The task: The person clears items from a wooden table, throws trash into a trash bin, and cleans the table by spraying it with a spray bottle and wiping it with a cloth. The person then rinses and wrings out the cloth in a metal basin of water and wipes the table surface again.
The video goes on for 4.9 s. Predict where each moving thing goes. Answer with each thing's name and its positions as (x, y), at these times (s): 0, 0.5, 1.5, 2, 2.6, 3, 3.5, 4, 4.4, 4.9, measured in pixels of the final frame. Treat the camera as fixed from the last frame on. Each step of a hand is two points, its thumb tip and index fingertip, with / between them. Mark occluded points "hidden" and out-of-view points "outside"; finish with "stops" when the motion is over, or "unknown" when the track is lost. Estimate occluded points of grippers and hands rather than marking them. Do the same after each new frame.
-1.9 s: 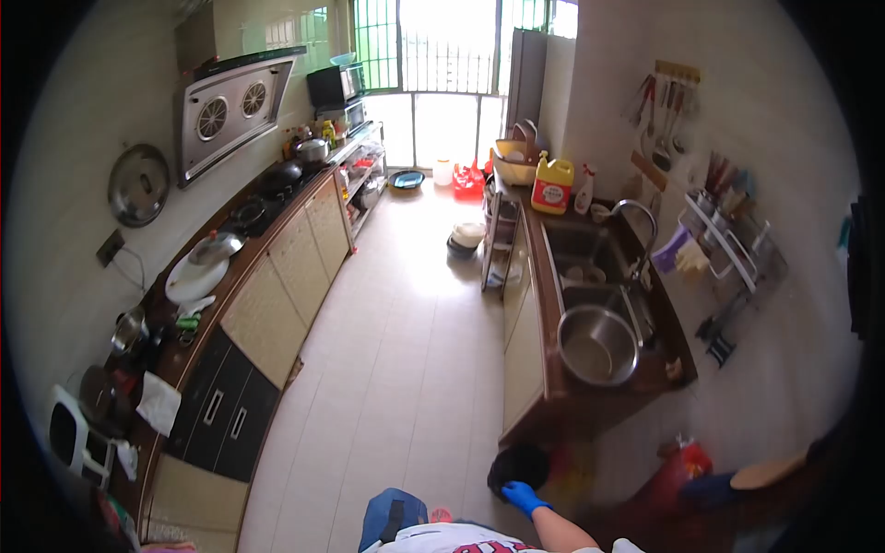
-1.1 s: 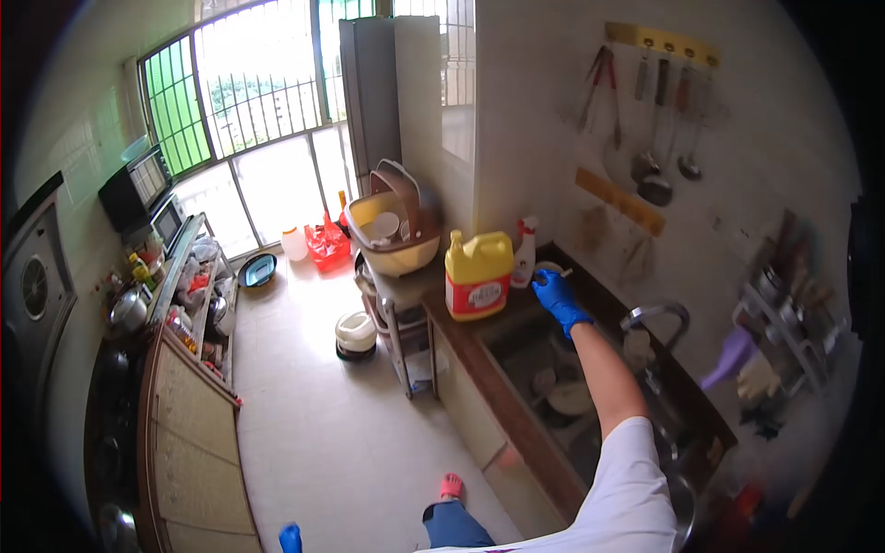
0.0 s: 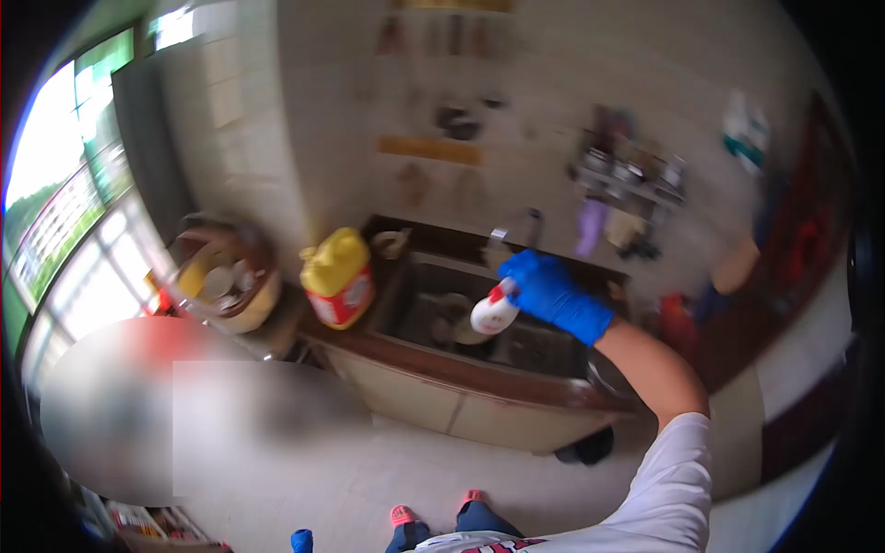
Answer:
white spray bottle with red nozzle: (492, 312) (668, 535) (775, 421) (787, 373) (791, 334) (774, 298) (748, 255) (718, 202) (697, 179) (673, 159)
left hand: (312, 528)/(312, 528) (681, 513)/(689, 494) (802, 405)/(801, 400) (807, 360)/(803, 354) (806, 313)/(803, 309) (788, 277)/(784, 274) (760, 233)/(756, 230) (724, 187)/(720, 186) (701, 161)/(699, 162) (676, 144)/(670, 142)
right hand: (511, 295)/(505, 284) (709, 513)/(709, 506) (786, 421)/(791, 420) (801, 374)/(801, 370) (800, 337)/(798, 336) (784, 294)/(778, 296) (756, 254)/(752, 257) (727, 210)/(724, 212) (708, 177)/(704, 177) (678, 157)/(677, 156)

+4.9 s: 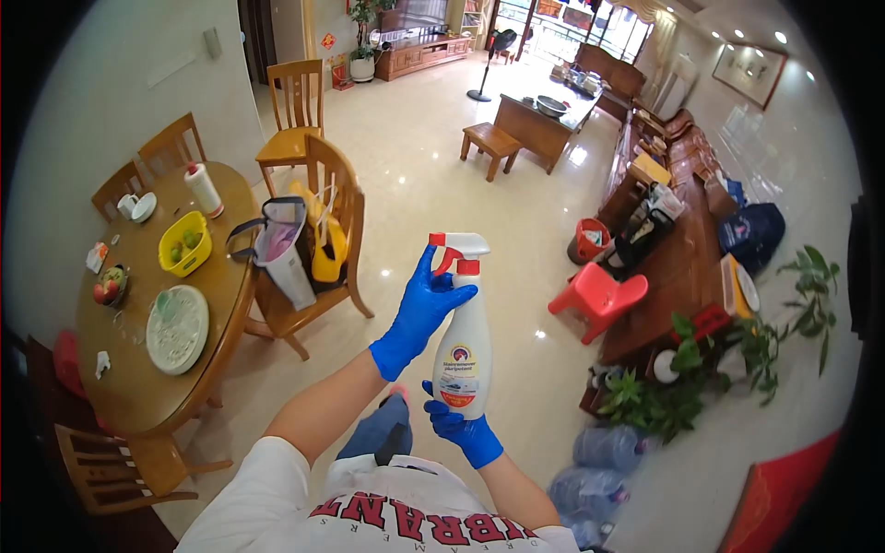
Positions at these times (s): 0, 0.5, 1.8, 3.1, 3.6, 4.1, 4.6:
white spray bottle with red nozzle: (463, 346) (529, 157) (572, 99) (578, 101) (583, 95) (578, 94) (577, 86)
coral red cloth: hidden (565, 104) (565, 104) (565, 104) (565, 104) (567, 96) (570, 84)
left hand: (470, 291)/(434, 247) (537, 123)/(518, 111) (575, 93)/(574, 92) (571, 93)/(570, 95) (575, 90)/(572, 91) (572, 91)/(568, 92) (573, 84)/(568, 84)
right hand: (456, 379)/(424, 379) (523, 184)/(503, 178) (593, 128)/(591, 133) (629, 131)/(628, 133) (580, 103)/(580, 105) (570, 94)/(569, 95) (570, 80)/(566, 81)

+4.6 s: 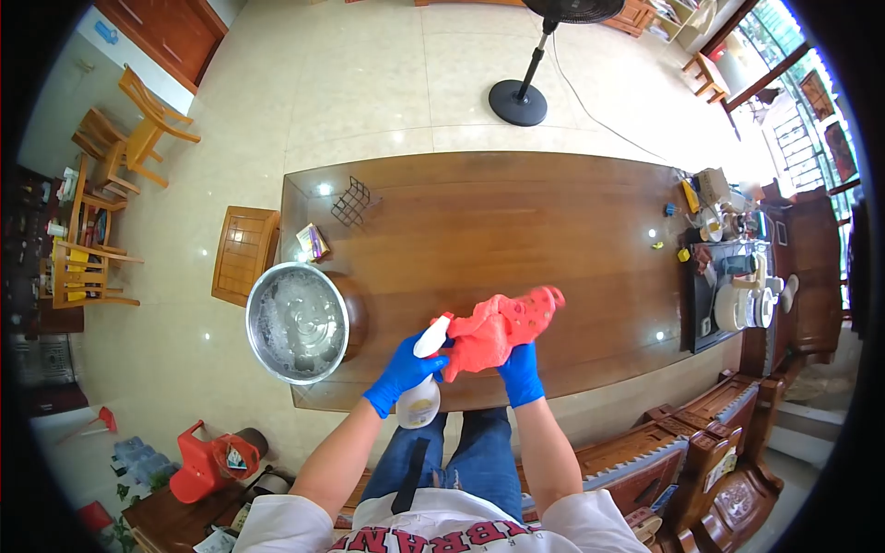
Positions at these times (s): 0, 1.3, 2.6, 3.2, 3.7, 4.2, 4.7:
white spray bottle with red nozzle: (419, 391) (432, 375) (445, 364) (447, 366) (440, 363) (358, 272) (356, 269)
coral red cloth: (495, 329) (489, 300) (509, 313) (506, 313) (503, 319) (585, 302) (515, 308)
left hand: (445, 362)/(446, 334) (464, 350)/(461, 336) (477, 346)/(476, 335) (479, 350)/(477, 340) (466, 348)/(466, 336) (358, 256)/(353, 254) (391, 317)/(358, 304)
right hand: (517, 319)/(499, 306) (490, 300)/(482, 285) (513, 309)/(504, 295) (512, 308)/(502, 296) (521, 310)/(504, 298) (556, 294)/(563, 279) (522, 292)/(538, 279)

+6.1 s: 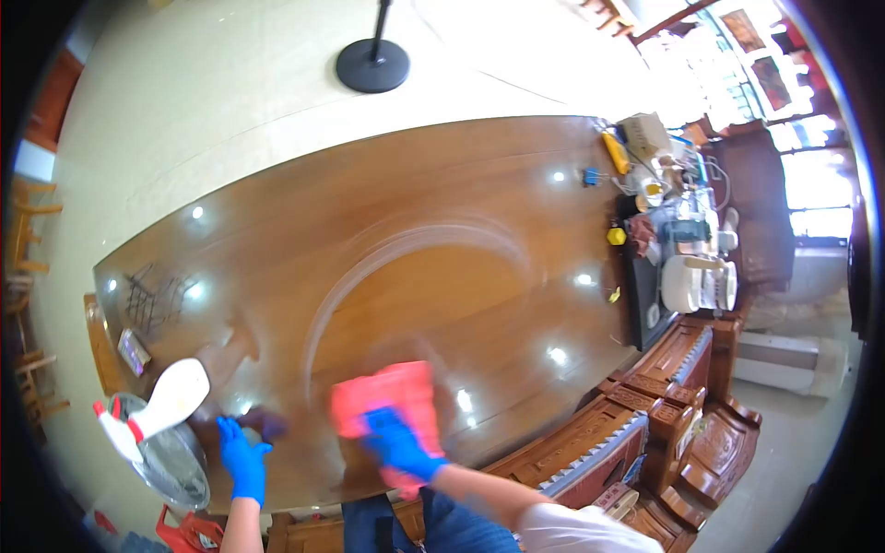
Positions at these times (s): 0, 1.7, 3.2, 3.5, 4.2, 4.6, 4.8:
white spray bottle with red nozzle: (165, 402) (165, 402) (165, 402) (165, 402) (227, 290) (274, 284) (274, 284)
coral red cloth: (391, 415) (423, 470) (221, 296) (338, 432) (337, 479) (327, 432) (247, 412)
left hand: (266, 448)/(226, 417) (265, 448)/(230, 417) (260, 448)/(222, 424) (200, 422)/(161, 416) (228, 312)/(209, 288) (202, 335)/(183, 310) (118, 343)/(104, 339)
right hand: (382, 412)/(379, 403) (410, 474)/(418, 444) (208, 309)/(194, 284) (336, 428)/(322, 406) (326, 489)/(309, 479) (303, 434)/(301, 409) (238, 429)/(224, 405)

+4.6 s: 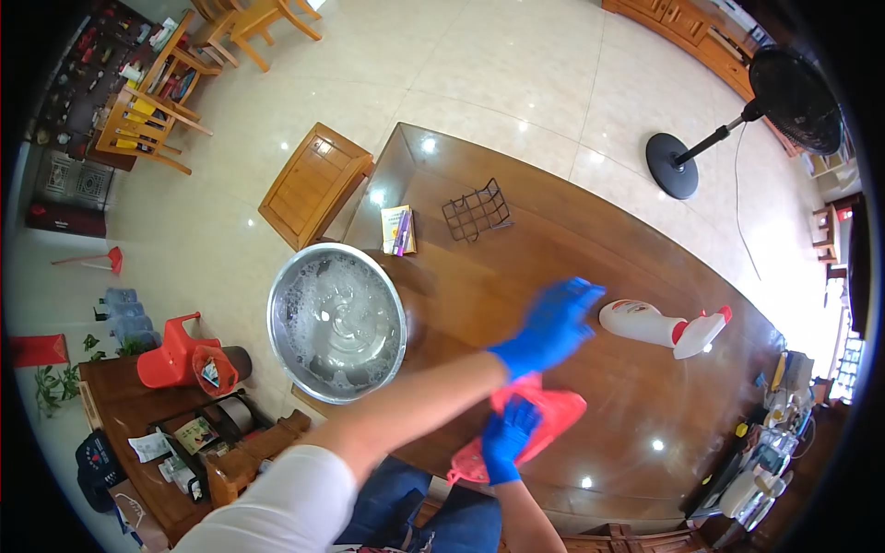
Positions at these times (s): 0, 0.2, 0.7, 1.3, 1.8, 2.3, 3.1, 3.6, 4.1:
coral red cloth: (523, 429) (485, 372) (485, 371) (485, 369) (486, 370) (482, 370) hidden hidden hidden
black wire rack: (476, 212) (476, 212) (476, 212) (476, 212) (487, 212) (202, 276) (119, 315) (103, 199) (133, 81)
small yellow and purple box: (398, 229) (398, 229) (399, 207) (475, 192) (462, 187) (173, 287) (108, 322) (93, 206) (124, 84)
left hand: (583, 314)/(592, 286) (421, 218)/(400, 197) (415, 219)/(377, 183) (483, 215)/(456, 158) (477, 212)/(442, 169) (173, 297)/(168, 268) (101, 321)/(107, 313) (90, 199)/(93, 200) (122, 81)/(126, 80)
right hand: (498, 416)/(517, 398) (457, 375)/(468, 349) unknown

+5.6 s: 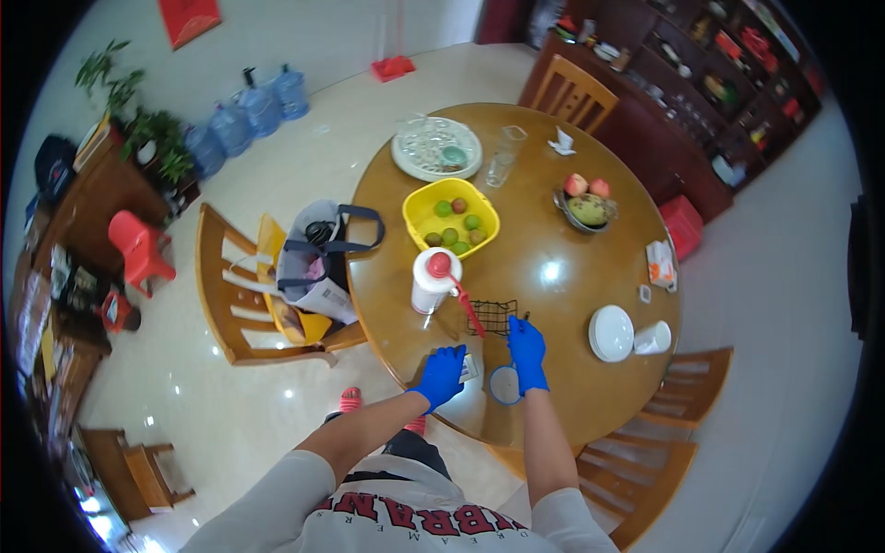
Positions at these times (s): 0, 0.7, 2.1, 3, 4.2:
coral red cloth: hidden (84, 480) (84, 480) (84, 480) (99, 504)
left hand: (460, 383)/(462, 348) (258, 412)/(252, 381) (84, 424)/(88, 425) (76, 431)/(78, 429) (85, 421)/(88, 421)
right hand: (513, 319)/(516, 324) (221, 396)/(221, 392) (54, 356)/(56, 354) (61, 442)/(64, 444) (98, 500)/(102, 506)

